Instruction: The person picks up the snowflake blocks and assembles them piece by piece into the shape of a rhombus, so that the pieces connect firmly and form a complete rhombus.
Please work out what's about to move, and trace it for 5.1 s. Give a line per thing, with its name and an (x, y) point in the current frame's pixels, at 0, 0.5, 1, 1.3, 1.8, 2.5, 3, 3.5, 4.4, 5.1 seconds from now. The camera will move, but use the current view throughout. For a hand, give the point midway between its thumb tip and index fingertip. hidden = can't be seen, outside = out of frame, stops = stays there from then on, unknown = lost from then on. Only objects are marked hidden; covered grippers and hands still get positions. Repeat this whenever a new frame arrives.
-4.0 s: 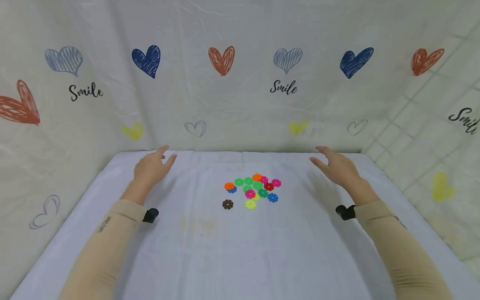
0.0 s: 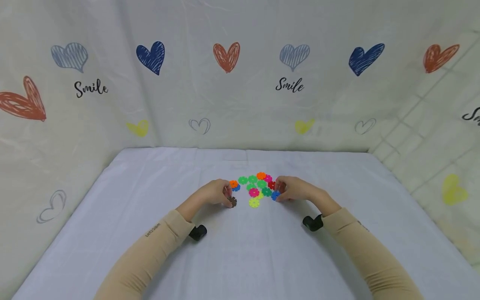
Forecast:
brown snowflake block: (233, 202) (232, 202) (227, 200) (225, 198) (228, 190) (236, 189) stops
blue snowflake block: (276, 196) (276, 196) (278, 196) (276, 192) (272, 184) (256, 185) (250, 186) (247, 186) stops
left hand: (237, 202) (236, 201) (232, 199) (230, 197) (233, 190) (240, 189) stops
right hand: (283, 196) (282, 197) (285, 195) (283, 191) (279, 185) (265, 186) (259, 188) (257, 189) stops

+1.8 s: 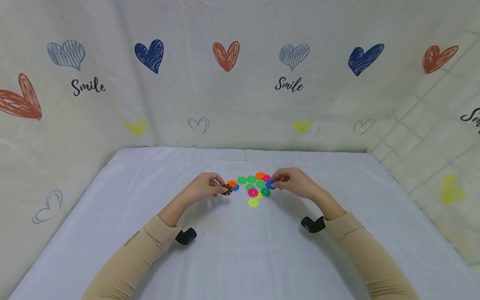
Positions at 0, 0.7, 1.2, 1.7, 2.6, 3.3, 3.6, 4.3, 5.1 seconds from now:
brown snowflake block: (227, 190) (235, 189) stops
blue snowflake block: (271, 184) (255, 185) (249, 185) (246, 186) (245, 187) (244, 188) (243, 190) (242, 186) (241, 184)
left hand: (232, 190) (239, 189) stops
right hand: (278, 185) (265, 186) (259, 188) (256, 189) (255, 190) (255, 191) (254, 192) (255, 186) (281, 177)

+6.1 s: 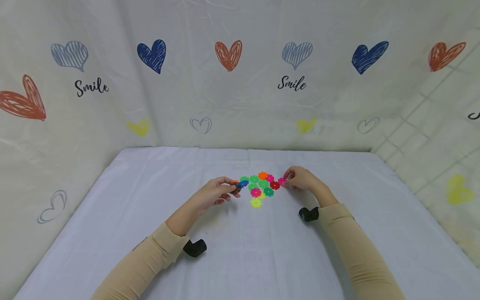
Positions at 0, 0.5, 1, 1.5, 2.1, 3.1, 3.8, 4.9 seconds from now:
brown snowflake block: (236, 189) (236, 190) (236, 192) (237, 192) (239, 193) (239, 195) (241, 194) (240, 199)
magenta snowflake block: (282, 181) (282, 180) (271, 178) (262, 179) (255, 182) (253, 187) (255, 186) (252, 190)
left hand: (242, 188) (242, 188) (242, 191) (243, 191) (244, 192) (249, 191) (252, 190) (254, 193)
right hand: (290, 182) (290, 178) (278, 176) (268, 177) (262, 180) (260, 184) (263, 183) (259, 187)

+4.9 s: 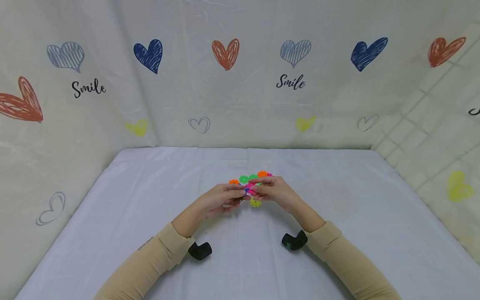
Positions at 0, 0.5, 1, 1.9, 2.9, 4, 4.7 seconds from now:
brown snowflake block: (239, 198) (235, 199) (233, 197) (231, 198) (229, 199) (231, 194) (232, 193)
blue snowflake block: (246, 191) (243, 190) (240, 188) (237, 187) (236, 189) (240, 187) (241, 186)
dark red snowflake block: (273, 185) (273, 185) (273, 185) (274, 182) (262, 178) (254, 184) (255, 184)
right hand: (258, 186) (272, 178) (283, 183) (283, 185) (273, 178) (266, 186) (268, 188)

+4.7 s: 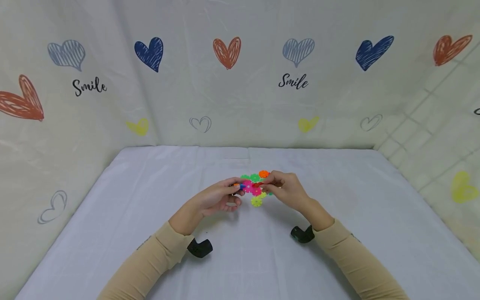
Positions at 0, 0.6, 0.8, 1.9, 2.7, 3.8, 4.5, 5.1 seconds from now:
brown snowflake block: (233, 193) (233, 196) (230, 197) (225, 195) (223, 194) (223, 198) stops
blue snowflake block: (241, 187) (242, 188) (239, 189) (234, 190) (232, 189) (233, 194) stops
dark green snowflake block: (269, 193) (269, 193) (269, 193) (269, 193) (269, 190) (265, 184) (260, 185) (259, 187)
right hand: (269, 188) (267, 187) (266, 189) (279, 189) (278, 191) (276, 182) (269, 184) (267, 185)

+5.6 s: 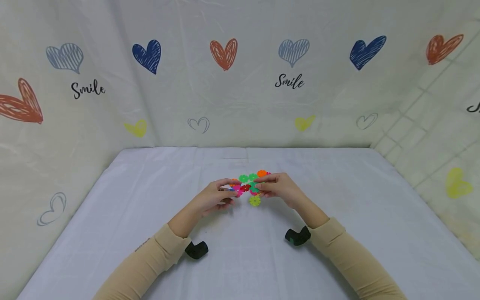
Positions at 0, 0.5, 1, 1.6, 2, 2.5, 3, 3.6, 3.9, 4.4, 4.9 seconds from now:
blue snowflake block: (232, 189) hidden hidden (232, 198) (229, 199) (228, 196) (228, 194) (230, 200) stops
dark red snowflake block: (245, 187) (244, 189) (244, 188) (247, 189) (243, 187) (237, 184) (236, 182) (241, 187) (241, 190) stops
dark green snowflake block: (254, 187) (253, 189) (252, 188) (254, 187) (250, 182) (243, 179) (243, 175) (247, 182) (248, 184) stops
hot pink snowflake block: (254, 191) (254, 191) (254, 191) (254, 191) (254, 191) (254, 191) (255, 191) (261, 175) (259, 176) stops
right hand: (262, 185) (261, 186) (260, 185) (262, 183) (265, 180) (263, 190) (262, 192) (270, 174) (269, 174) stops

